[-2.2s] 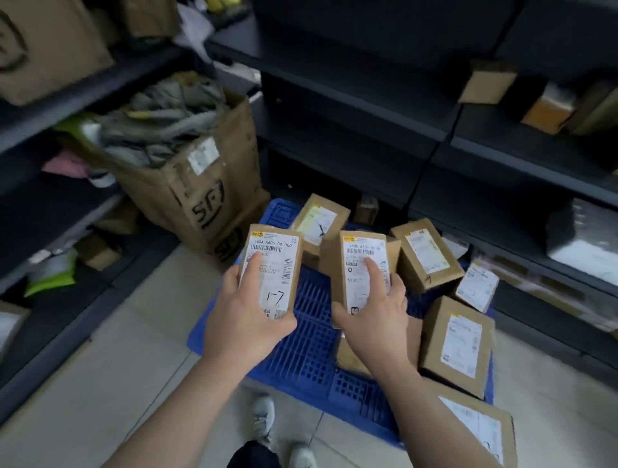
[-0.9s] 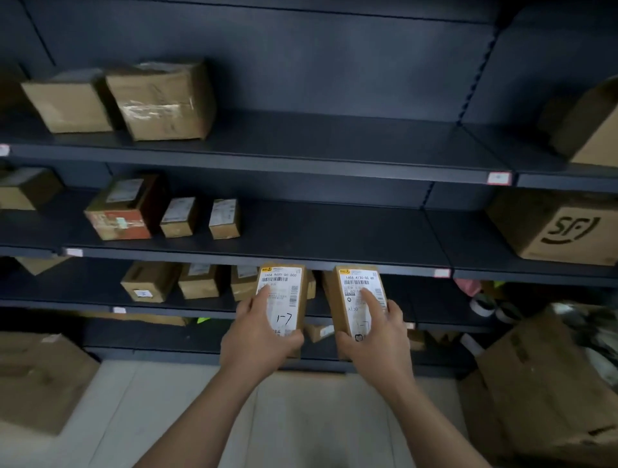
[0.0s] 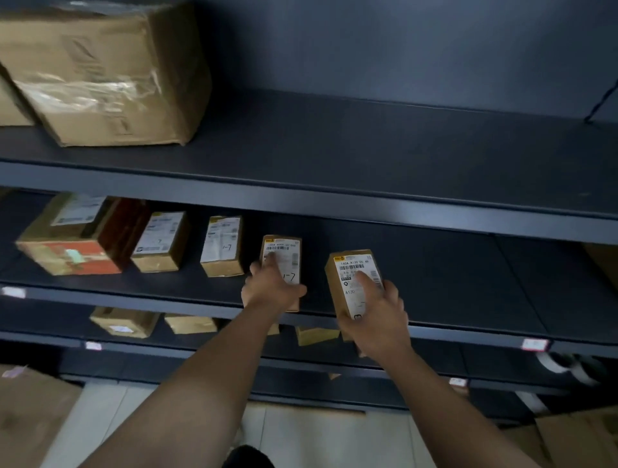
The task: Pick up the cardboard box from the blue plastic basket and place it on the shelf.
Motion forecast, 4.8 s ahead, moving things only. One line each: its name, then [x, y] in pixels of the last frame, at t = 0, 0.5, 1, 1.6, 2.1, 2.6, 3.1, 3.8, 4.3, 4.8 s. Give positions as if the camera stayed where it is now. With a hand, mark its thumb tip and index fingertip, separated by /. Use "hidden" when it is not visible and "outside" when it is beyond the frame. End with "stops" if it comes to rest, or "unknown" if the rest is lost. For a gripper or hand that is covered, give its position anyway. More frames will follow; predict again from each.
small narrow cardboard box marked 1-7: [281, 267] [280, 251] [280, 252] stops
small narrow cardboard box with white label: [355, 287] [342, 271] [331, 252] [337, 259] stops
left hand: [304, 288]/[271, 254] [300, 258]/[270, 239] [282, 268]/[270, 255] [356, 304]/[343, 280] outside unknown
right hand: [338, 312]/[361, 269] [324, 291]/[346, 257] [315, 264]/[337, 240] [406, 316]/[420, 287] outside unknown

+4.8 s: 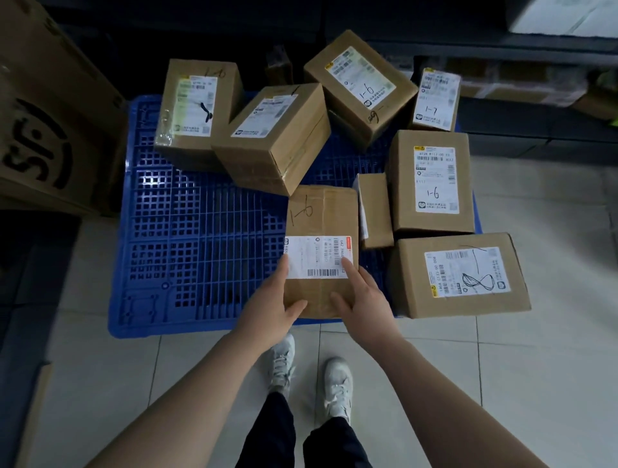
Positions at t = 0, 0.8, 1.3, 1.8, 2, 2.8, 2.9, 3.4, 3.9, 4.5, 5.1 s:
taped cardboard box marked 1-6 with red-cornered label: [321, 251] outside hidden hidden hidden hidden hidden hidden hidden hidden hidden

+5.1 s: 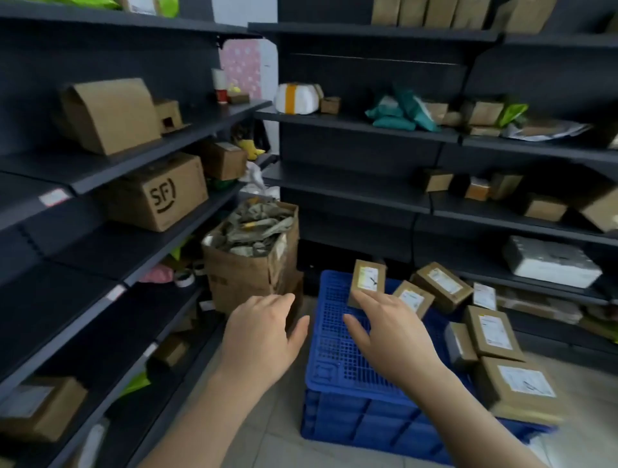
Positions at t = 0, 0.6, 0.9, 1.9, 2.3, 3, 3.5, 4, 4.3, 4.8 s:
cardboard box marked 1-6 with yellowish scribbled label: [367, 282] [367, 282] [367, 282] [371, 276] [362, 253] [207, 236] outside outside outside outside
left hand: [307, 320]/[292, 302] [399, 275]/[385, 260] [377, 260]/[368, 249] [369, 285]/[354, 270] [362, 265]/[345, 248] [213, 262]/[157, 245] outside outside outside outside
right hand: [343, 309]/[350, 280] [441, 282]/[441, 276] [415, 266]/[417, 260] [377, 283]/[379, 272] [371, 260]/[367, 249] [224, 244]/[203, 218] outside outside outside outside

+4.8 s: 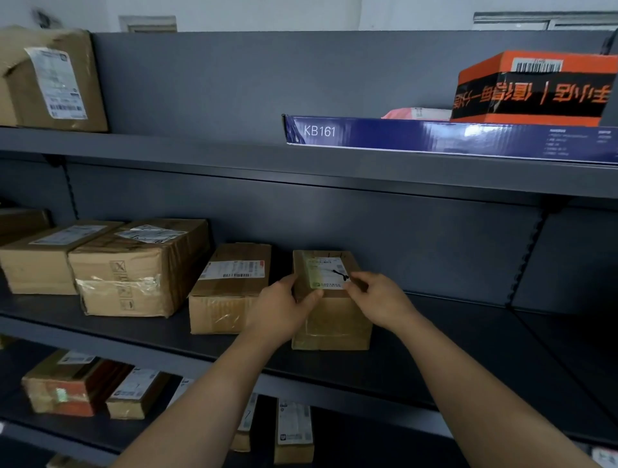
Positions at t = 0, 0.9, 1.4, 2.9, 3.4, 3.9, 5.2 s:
left hand: [321, 288]/[305, 272] outside unknown
right hand: [345, 279]/[350, 267] outside unknown

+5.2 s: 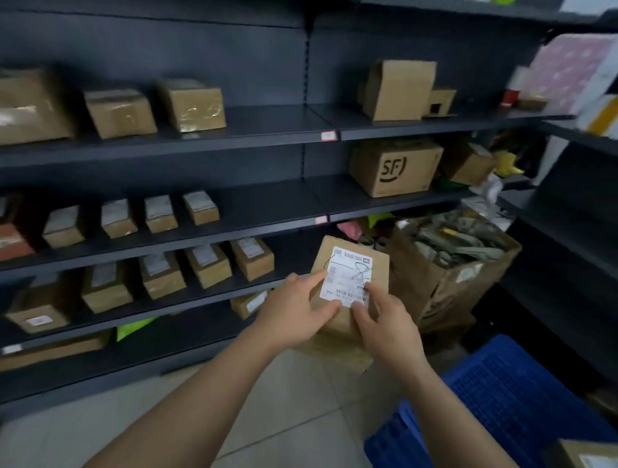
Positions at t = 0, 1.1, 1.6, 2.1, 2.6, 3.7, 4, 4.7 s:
cardboard box marked with a large 1-8: [348, 294] [300, 254] [291, 250] [287, 247] [292, 246] stops
left hand: [341, 297]/[329, 261] [301, 263]/[291, 252] [294, 260]/[289, 251] [289, 254]/[282, 249] [312, 258]/[308, 254] [617, 461]/[608, 434] outside outside/[617, 452]
right hand: [355, 298]/[366, 277] [307, 258]/[305, 250] [299, 250]/[297, 244] [296, 247]/[295, 243] [323, 259]/[324, 253] outside outside outside

